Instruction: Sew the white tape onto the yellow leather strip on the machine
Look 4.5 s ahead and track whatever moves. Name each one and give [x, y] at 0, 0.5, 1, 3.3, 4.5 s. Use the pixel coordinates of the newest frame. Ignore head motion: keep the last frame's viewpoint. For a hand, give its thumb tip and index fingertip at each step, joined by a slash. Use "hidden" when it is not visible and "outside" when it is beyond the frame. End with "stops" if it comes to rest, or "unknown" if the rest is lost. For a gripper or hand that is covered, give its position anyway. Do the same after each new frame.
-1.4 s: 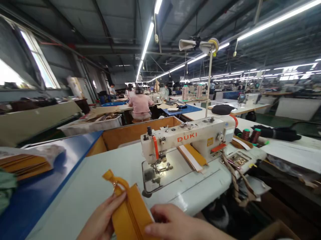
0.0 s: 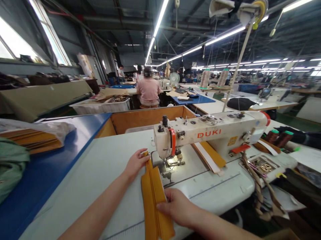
yellow leather zipper panel: [154, 200] [154, 199] [153, 193] [163, 197] [163, 199]
white tape strip: [207, 157] [207, 157] [204, 153] [154, 199] [158, 200]
left hand: [149, 150]/[150, 149] [157, 151]/[154, 151] [152, 159]/[151, 156] [146, 191]/[155, 178] [154, 191]/[163, 178]
right hand: [155, 210]/[150, 209] [178, 205]/[180, 210] [208, 164]/[210, 159] outside [165, 218]/[161, 201]

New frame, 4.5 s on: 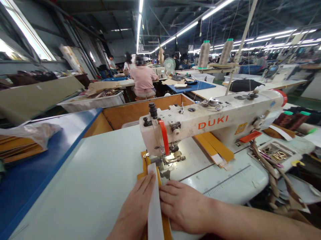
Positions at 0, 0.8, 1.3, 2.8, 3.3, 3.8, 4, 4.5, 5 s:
yellow leather zipper panel: [161, 203] [150, 195] [148, 195] [153, 198] [153, 196] [152, 194] [152, 193] [153, 194] [152, 197]
white tape strip: [154, 207] [114, 200] [121, 202] [156, 202] [157, 197] [157, 194] [157, 193] [158, 194] [158, 197]
left hand: [150, 195]/[160, 178] [109, 191]/[116, 170] [118, 193]/[124, 172] [148, 190]/[158, 176] [148, 190]/[161, 173] [150, 193]/[162, 175] [147, 193]/[162, 176] [151, 192]/[163, 174] [150, 191]/[159, 178]
right hand: [163, 227]/[158, 207] [160, 210]/[155, 199] [160, 208]/[154, 199] [157, 221]/[153, 199] [154, 213]/[151, 198] [158, 206]/[149, 196] [157, 205]/[147, 196] [157, 209]/[149, 198] [156, 214]/[151, 199]

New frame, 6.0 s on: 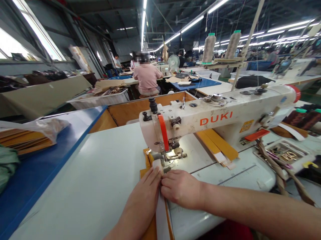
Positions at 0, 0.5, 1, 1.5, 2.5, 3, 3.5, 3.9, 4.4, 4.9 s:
yellow leather zipper panel: [154, 207] [156, 208] [156, 204] [154, 204] [154, 208] [152, 204] [152, 207] [152, 209] [154, 204] [156, 201]
white tape strip: [161, 203] [162, 204] [163, 201] [163, 201] [166, 204] [160, 202] [161, 205] [157, 203] [162, 203] [163, 197]
left hand: [152, 187]/[162, 173] [155, 194]/[164, 181] [151, 190]/[167, 174] [155, 194]/[164, 177] [156, 212]/[164, 175] [148, 228]/[161, 173] outside/[162, 179] [152, 231]/[164, 178] [153, 186]/[162, 177] [153, 184]/[164, 172]
right hand: [159, 192]/[165, 194] [163, 204]/[168, 206] [165, 195]/[170, 198] [166, 194]/[167, 194] [173, 184]/[167, 178] [197, 166]/[198, 171] outside/[166, 231] outside/[157, 205] [165, 197]/[162, 186] [164, 198]/[162, 188]

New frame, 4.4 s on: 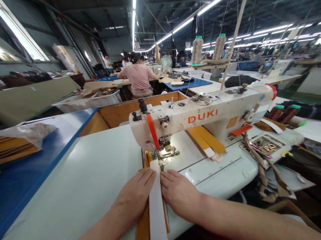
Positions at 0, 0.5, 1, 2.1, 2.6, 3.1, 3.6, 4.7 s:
yellow leather zipper panel: [148, 201] [150, 198] [151, 192] [151, 197] [153, 195] [155, 186] [156, 189] [155, 183]
white tape strip: [156, 200] [157, 194] [157, 191] [158, 194] [159, 192] [162, 184] [163, 190] [165, 184]
left hand: [147, 185]/[156, 175] [147, 182]/[157, 170] [148, 183]/[159, 171] [145, 184]/[160, 173] [153, 180]/[161, 170] [154, 172]/[162, 163] [159, 168]/[162, 160] [163, 232]/[175, 224]
right hand: [159, 194]/[156, 184] [158, 195]/[156, 186] [158, 196]/[157, 184] [161, 182]/[161, 181] [160, 184]/[164, 185] [161, 175]/[165, 177] [161, 174]/[165, 175] [188, 219]/[177, 214]

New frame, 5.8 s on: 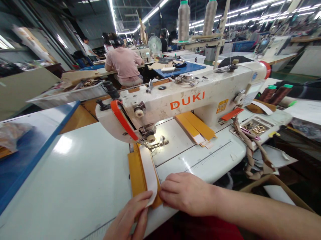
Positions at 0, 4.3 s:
right hand: [164, 204]/[163, 200] [151, 178]/[153, 172]

